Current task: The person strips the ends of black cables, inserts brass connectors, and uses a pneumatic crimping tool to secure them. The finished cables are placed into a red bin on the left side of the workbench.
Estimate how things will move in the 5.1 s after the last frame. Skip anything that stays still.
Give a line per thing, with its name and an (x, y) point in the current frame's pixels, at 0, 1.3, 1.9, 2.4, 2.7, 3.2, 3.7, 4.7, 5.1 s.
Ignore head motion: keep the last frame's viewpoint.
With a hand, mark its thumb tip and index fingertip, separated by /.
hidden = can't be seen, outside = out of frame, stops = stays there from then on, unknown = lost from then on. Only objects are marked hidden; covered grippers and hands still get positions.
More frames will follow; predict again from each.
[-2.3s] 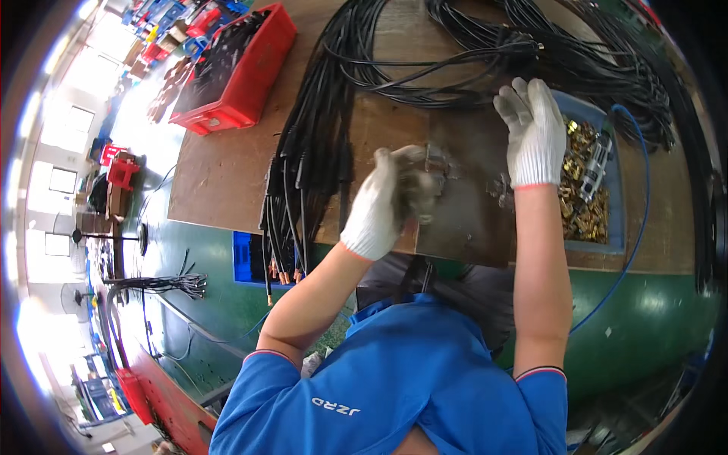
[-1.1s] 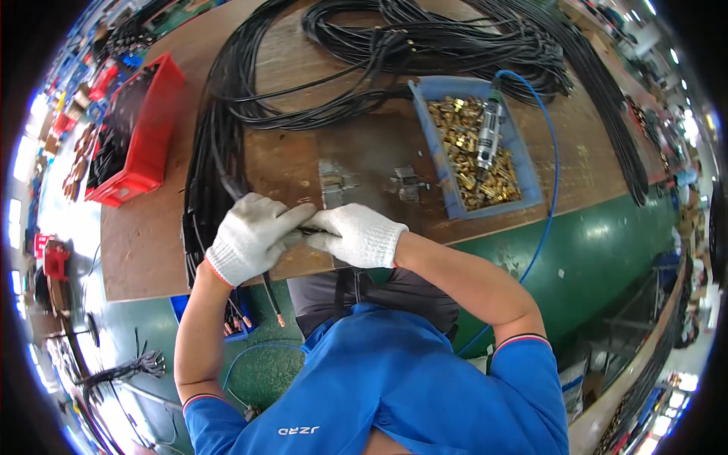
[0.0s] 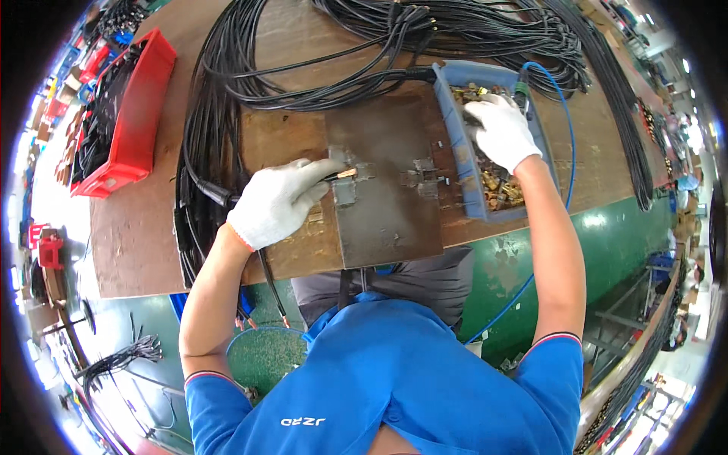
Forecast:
pneumatic screwdriver with blue hose: (520, 100) (520, 100) (520, 100) (520, 100) (520, 100) (520, 100) (518, 114) (353, 120) (324, 126)
brass connector: hidden (368, 154) (362, 159) (345, 169) (342, 169) (341, 170) (349, 169) stops
left hand: (320, 190)/(336, 163) (317, 182)/(338, 148) (318, 187)/(338, 154) (326, 183)/(329, 168) (327, 181)/(328, 168) (329, 180)/(331, 168) (328, 177)/(330, 166) (327, 179)/(330, 169) (326, 181)/(327, 171)
right hand: (474, 128)/(468, 108) (384, 150)/(367, 145) (374, 151)/(360, 153) (353, 166)/(353, 162) (349, 168)/(353, 158) (350, 167)/(352, 158) (506, 125)/(531, 104) (364, 104)/(363, 79) (323, 164)/(317, 133)

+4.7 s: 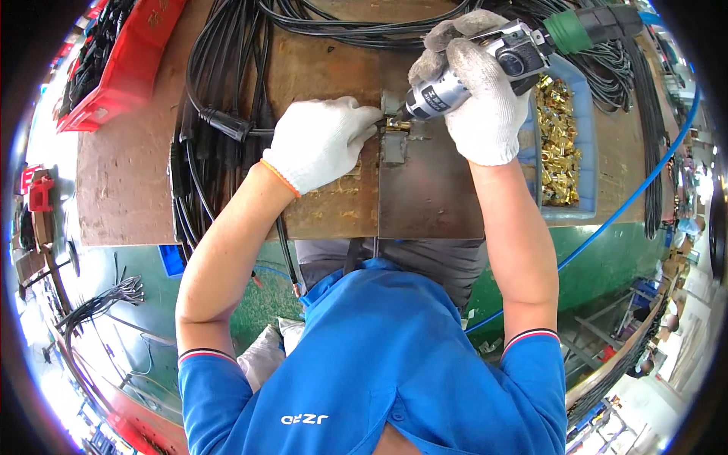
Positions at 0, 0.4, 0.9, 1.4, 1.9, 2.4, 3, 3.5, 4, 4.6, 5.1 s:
pneumatic screwdriver with blue hose: (483, 71) (452, 64) (456, 63) (598, 96) (565, 130) (578, 130) stops
black cable with rubber sleeve: (227, 125) (228, 124) (227, 122) (208, 128) (220, 124) (237, 124) (265, 109) (326, 140) (361, 158) (371, 157) (371, 154)
brass connector: (397, 125) (396, 124) (394, 123) (382, 116) (408, 134) (419, 128) (469, 94) (434, 152) (420, 169) (405, 158) (402, 157)
left hand: (369, 128)/(374, 117) (368, 130)/(369, 119) (364, 127)/(369, 117) (355, 122)/(365, 102) (382, 139)/(387, 121) (390, 141)/(400, 118) (269, 131)/(278, 74) (325, 162)/(328, 111) (354, 179)/(367, 128) (354, 173)/(379, 131) (362, 175)/(371, 135)
right hand: (461, 55)/(467, 27) (393, 111)/(400, 71) (384, 82)/(396, 52) (628, 48)/(614, 39) (564, 101)/(582, 104) (432, 131)/(420, 118) (487, 83)/(467, 79) (438, 166)/(444, 135) (428, 186)/(435, 163) (418, 170)/(419, 157) (412, 165)/(413, 153)

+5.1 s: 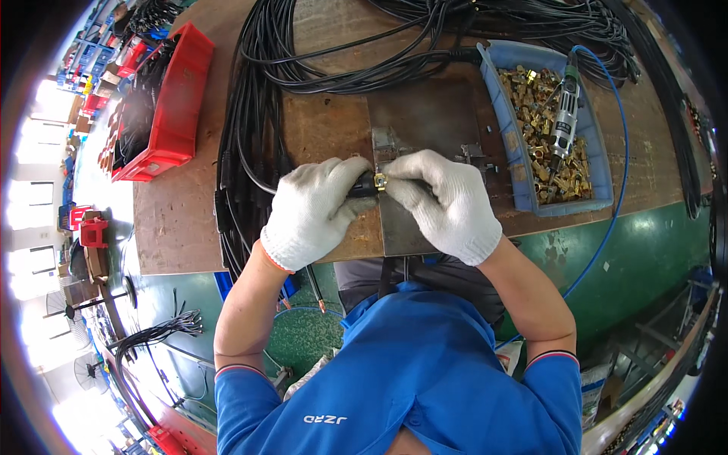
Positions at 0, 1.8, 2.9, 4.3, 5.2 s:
black cable with rubber sleeve: (359, 184) (368, 71) (355, 197) hidden hidden
brass connector: (380, 182) hidden (361, 206) hidden hidden
black cable with rubber sleeve: hidden hidden hidden (231, 206) (245, 166)
left hand: (361, 203)/(361, 169) (385, 79)/(400, 79) (314, 139)/(364, 137) (244, 235)/(242, 225) (314, 200)/(324, 177)
right hand: (389, 187)/(389, 177) (381, 57)/(372, 72) (349, 220)/(353, 182) (296, 262)/(293, 256) (388, 179)/(378, 171)

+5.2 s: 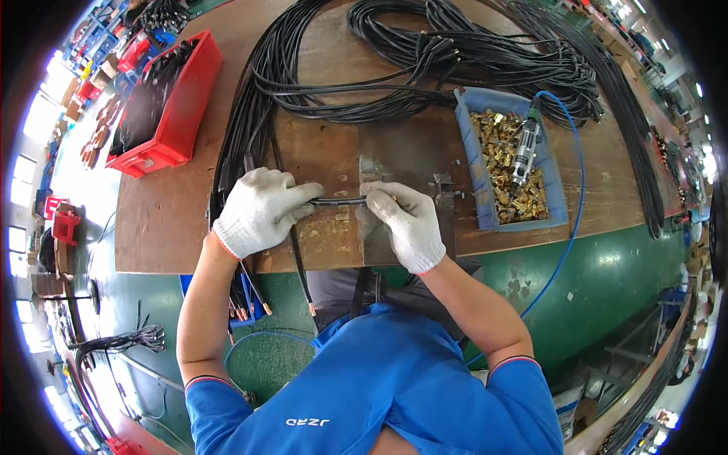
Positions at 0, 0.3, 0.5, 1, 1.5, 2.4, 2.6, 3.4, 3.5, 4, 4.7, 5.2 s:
brass connector: hidden hidden hidden hidden hidden (442, 191) (405, 181) (389, 185) (389, 185) (382, 190) (363, 181) (367, 181)
left hand: (306, 211)/(317, 190) (292, 210)/(301, 193) (297, 212)/(303, 196) (336, 230)/(343, 219) (345, 217)/(355, 198) (344, 211)/(364, 186) (344, 205)/(367, 181) (350, 202)/(372, 177) (349, 204)/(371, 177) (350, 208)/(366, 187) (349, 188)/(352, 178) (352, 191)/(360, 179)
right hand: (372, 196)/(363, 190) (406, 186)/(411, 171) (362, 212)/(361, 188) (361, 230)/(369, 231) (492, 177)/(492, 165) (447, 171)/(438, 170) (415, 176)/(407, 173) (402, 181)/(391, 174) (402, 182)/(389, 174) (391, 189)/(384, 181) (372, 182)/(371, 173) (375, 179)/(374, 171)

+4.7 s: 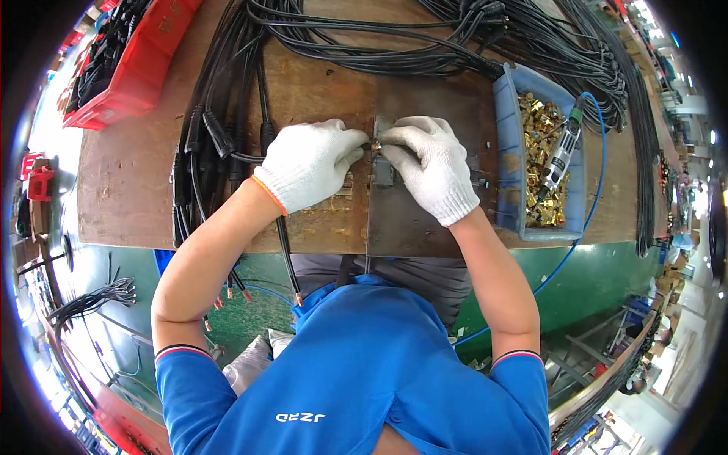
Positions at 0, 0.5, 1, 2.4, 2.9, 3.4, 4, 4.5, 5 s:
pneumatic screwdriver with blue hose: (563, 154) (563, 154) (573, 139) (465, 98) (445, 93) (458, 97) (574, 144) (552, 127) (565, 156)
black cable with rubber sleeve: (217, 134) (223, 134) (228, 134) (222, 134) (223, 134) (220, 133) (213, 135) (198, 184) (206, 160)
brass connector: (377, 147) (381, 146) (394, 150) (390, 149) (389, 149) (388, 148) (390, 130) (376, 123) (362, 116)
left hand: (357, 152)/(362, 140) (359, 155)/(370, 141) (367, 154)/(372, 142) (363, 153)/(366, 140) (361, 154)/(364, 144) (359, 151)/(364, 140) (366, 140)/(364, 118) (343, 135)/(339, 104) (339, 135)/(337, 105)
right hand: (388, 150)/(388, 138) (391, 145)/(392, 136) (561, 145)/(589, 135) (405, 109)/(433, 70) (367, 121)/(389, 86) (408, 80)/(413, 61) (577, 112)/(575, 113) (551, 100)/(557, 102) (494, 155)/(488, 129)

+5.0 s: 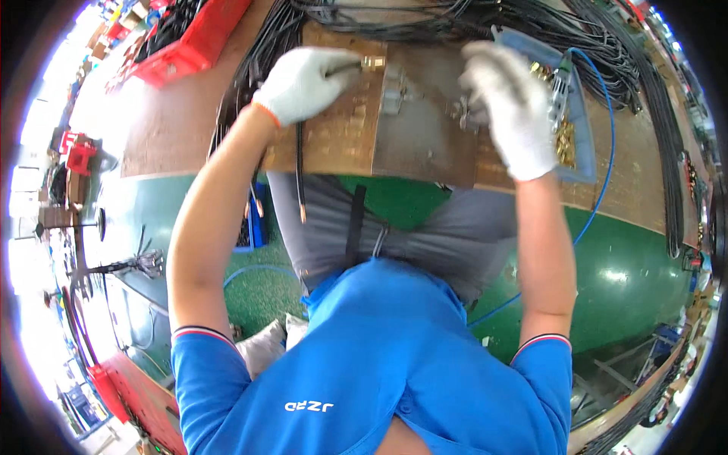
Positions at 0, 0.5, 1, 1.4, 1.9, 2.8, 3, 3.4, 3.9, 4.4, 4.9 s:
black cable with rubber sleeve: (250, 85) (275, 73) (360, 79) (313, 71) (370, 86) (401, 101) (405, 102) (403, 109) (402, 94) (373, 31) (391, 21)
brass connector: (373, 63) (402, 80) (430, 65) (454, 61) (433, 91) (427, 101) (429, 102) (424, 107) hidden hidden hidden
left hand: (354, 74)/(354, 57) (383, 88)/(386, 81) (334, 81)/(343, 44) (300, 94)/(315, 64) (354, 106)/(370, 84) (396, 127)/(401, 97) (402, 129)/(407, 99) (389, 127)/(404, 99) (388, 113)/(395, 88) outside (416, 27)/(428, 27)
right hand: (472, 69)/(467, 55) (404, 82)/(398, 76) (438, 58)/(427, 59) (466, 57)/(452, 54) (437, 100)/(437, 85) (436, 112)/(435, 103) (437, 112)/(437, 103) (435, 118)/(433, 106) (413, 93)/(417, 83) (409, 27)/(392, 40) (408, 10)/(394, 19)

